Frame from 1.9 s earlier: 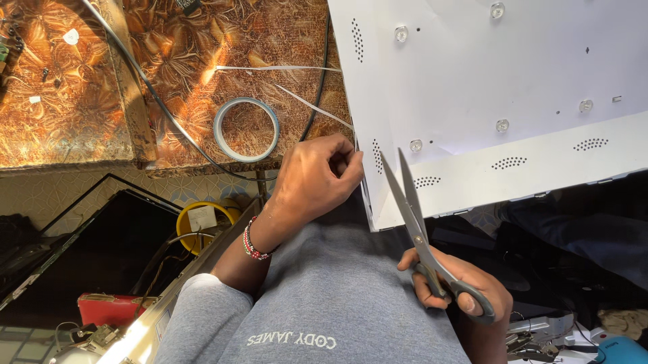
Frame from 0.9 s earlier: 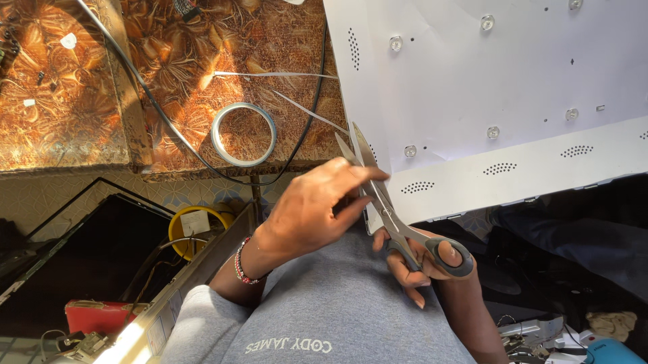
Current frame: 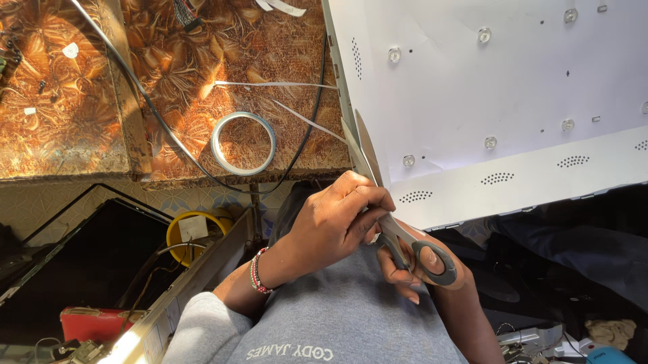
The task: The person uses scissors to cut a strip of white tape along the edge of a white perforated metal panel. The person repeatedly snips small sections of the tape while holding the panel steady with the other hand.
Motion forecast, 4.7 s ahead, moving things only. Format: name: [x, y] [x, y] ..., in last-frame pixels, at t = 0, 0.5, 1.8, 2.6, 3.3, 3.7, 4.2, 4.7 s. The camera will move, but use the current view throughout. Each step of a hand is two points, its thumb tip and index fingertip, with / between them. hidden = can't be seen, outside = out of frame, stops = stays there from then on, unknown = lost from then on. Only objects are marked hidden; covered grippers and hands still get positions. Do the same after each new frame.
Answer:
grey-handled scissors: [383, 212] [383, 204] [386, 209] [382, 204] [382, 215] [384, 228] [399, 250] [423, 284]
thin white strip: [374, 184] [374, 174] [377, 186] [372, 187] [379, 205] [369, 186] [361, 185] [332, 192]
left hand: [387, 208]/[393, 203] [383, 205]/[389, 201] [377, 209]/[383, 203] [374, 208]/[378, 204] [371, 208]/[369, 204] [347, 176]/[349, 189] [357, 144]/[346, 167] [373, 148]/[346, 162]
right hand: [425, 250]/[364, 233] [424, 249]/[374, 242] [433, 259]/[374, 248] [423, 250]/[372, 241] [411, 258]/[366, 239] [399, 276]/[366, 254] [417, 320]/[388, 273] outside/[409, 308]

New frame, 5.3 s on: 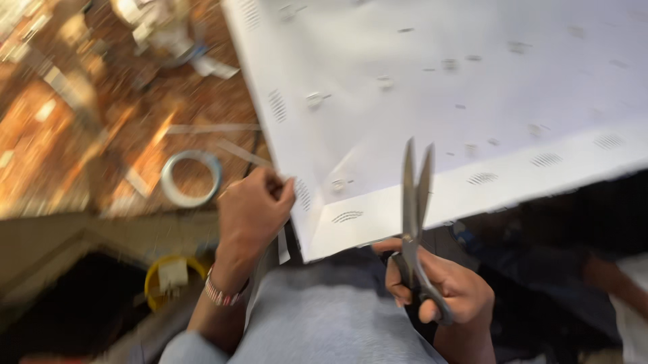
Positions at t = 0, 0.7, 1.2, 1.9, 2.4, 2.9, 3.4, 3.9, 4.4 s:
grey-handled scissors: [411, 240] [334, 230] [303, 209] [299, 211] [297, 210] [297, 211] [298, 207] [295, 203] [296, 202]
thin white strip: [282, 227] [272, 215] [274, 203] [273, 204] [274, 203] [273, 203] [272, 202] stops
left hand: [293, 182]/[279, 191] [290, 180]/[287, 184] [287, 183]/[286, 186] [281, 183]/[280, 188] [281, 183]/[281, 188] [280, 183]/[280, 188] [278, 184]/[277, 189] stops
right hand: [428, 314]/[376, 247] [387, 255]/[328, 268] [331, 247]/[299, 249] [319, 255]/[296, 253] [316, 253]/[289, 249] [319, 253]/[291, 251] [315, 255]/[291, 245] [315, 246]/[290, 242] [311, 253]/[290, 243]

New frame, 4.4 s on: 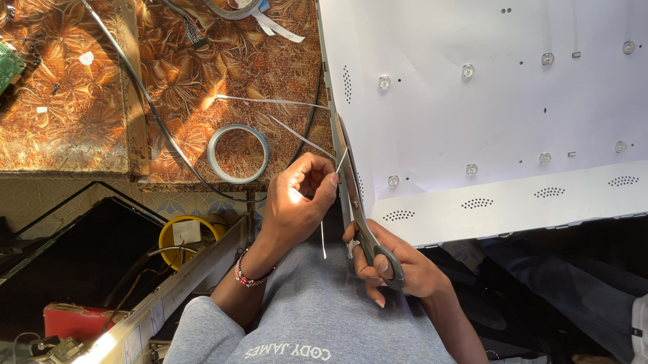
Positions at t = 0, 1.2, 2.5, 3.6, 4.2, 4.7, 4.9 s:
grey-handled scissors: [356, 202] [366, 193] [364, 191] [358, 191] stops
right hand: [375, 262]/[343, 243] [405, 236]/[352, 222] [408, 230]/[347, 204] [402, 231]/[340, 208] [402, 233]/[344, 216] [397, 232]/[339, 210] [396, 231]/[339, 205]

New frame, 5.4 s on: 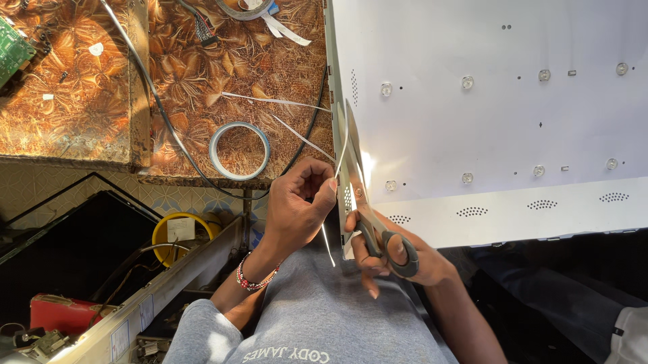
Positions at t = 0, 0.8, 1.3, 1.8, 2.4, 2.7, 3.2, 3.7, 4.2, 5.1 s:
grey-handled scissors: [359, 193] [358, 186] [378, 226] [398, 233] [386, 233] [369, 227] [365, 205] [356, 191] stops
thin white strip: [333, 184] [332, 181] [326, 181] [329, 150] [330, 130] [332, 123] [342, 120] [336, 114] stops
left hand: [332, 179]/[333, 186] [330, 179]/[331, 186] [324, 184]/[321, 190] [340, 152]/[332, 151] [335, 131]/[329, 137] [336, 116]/[332, 128] [347, 105]/[344, 114] [338, 101]/[338, 109] stops
right hand: [396, 237]/[344, 207] [390, 230]/[347, 203] [421, 283]/[361, 264] [439, 296]/[376, 268] [405, 301]/[364, 259] [415, 277]/[354, 262] [412, 250]/[348, 240] [389, 237]/[344, 228] stops

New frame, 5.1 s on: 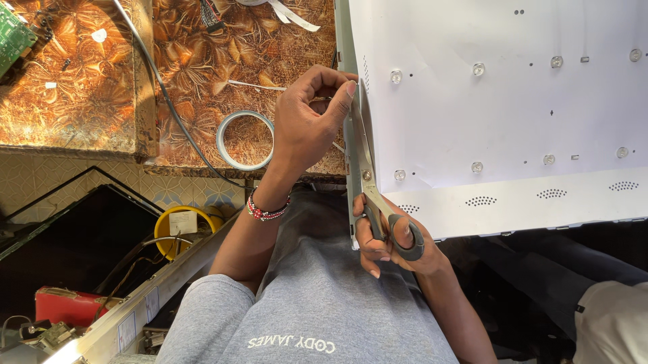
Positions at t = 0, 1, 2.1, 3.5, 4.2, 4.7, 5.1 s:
grey-handled scissors: [368, 176] [372, 177] [377, 169] [368, 168] [366, 170] [365, 156] [358, 157]
thin white strip: [349, 97] [339, 97] [337, 96] [325, 96] [303, 99] [306, 105] [319, 89]
left hand: [350, 87]/[348, 96] [349, 87]/[347, 96] [346, 86]/[343, 93] [359, 60]/[362, 43] [362, 71]/[345, 79] [357, 65]/[335, 80] [343, 64]/[331, 71]
right hand: [404, 224]/[354, 217] [416, 222]/[359, 216] [428, 210]/[370, 209] [408, 208]/[349, 198] [420, 196]/[341, 195] [416, 187]/[345, 183] [403, 191]/[344, 186]

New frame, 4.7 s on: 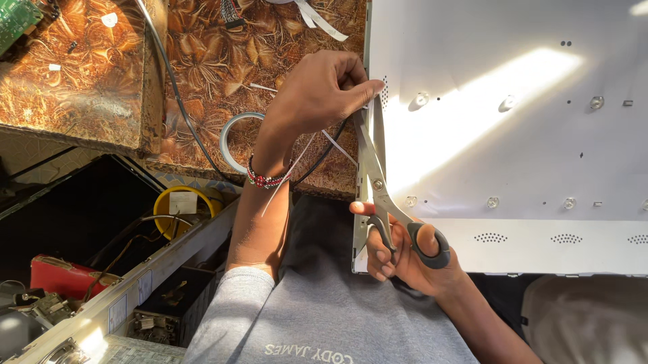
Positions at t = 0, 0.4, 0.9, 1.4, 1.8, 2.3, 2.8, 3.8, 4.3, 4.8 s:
grey-handled scissors: [379, 185] [371, 185] [373, 204] [367, 195] [381, 186] [384, 196] [401, 234] [358, 224] [360, 188] [368, 174]
thin white strip: [322, 121] [338, 106] [341, 112] [347, 111] [353, 108] [354, 106] [346, 102] [349, 108] [345, 92] [334, 75]
left hand: [383, 86]/[357, 99] [367, 82]/[354, 88] [380, 113]/[356, 117] [357, 110]/[360, 114] [362, 109]/[363, 110] [381, 102]/[363, 113] [372, 100]/[362, 116] [365, 119]/[373, 108] [369, 107]/[372, 99] [367, 98]/[356, 89]
right hand: [430, 231]/[354, 208] [416, 234]/[352, 210] [418, 249]/[353, 233] [405, 229]/[344, 211] [439, 219]/[359, 208] [452, 221]/[363, 217] [450, 323]/[372, 256] [406, 275]/[333, 239] [403, 235]/[334, 208] [408, 214]/[345, 198]

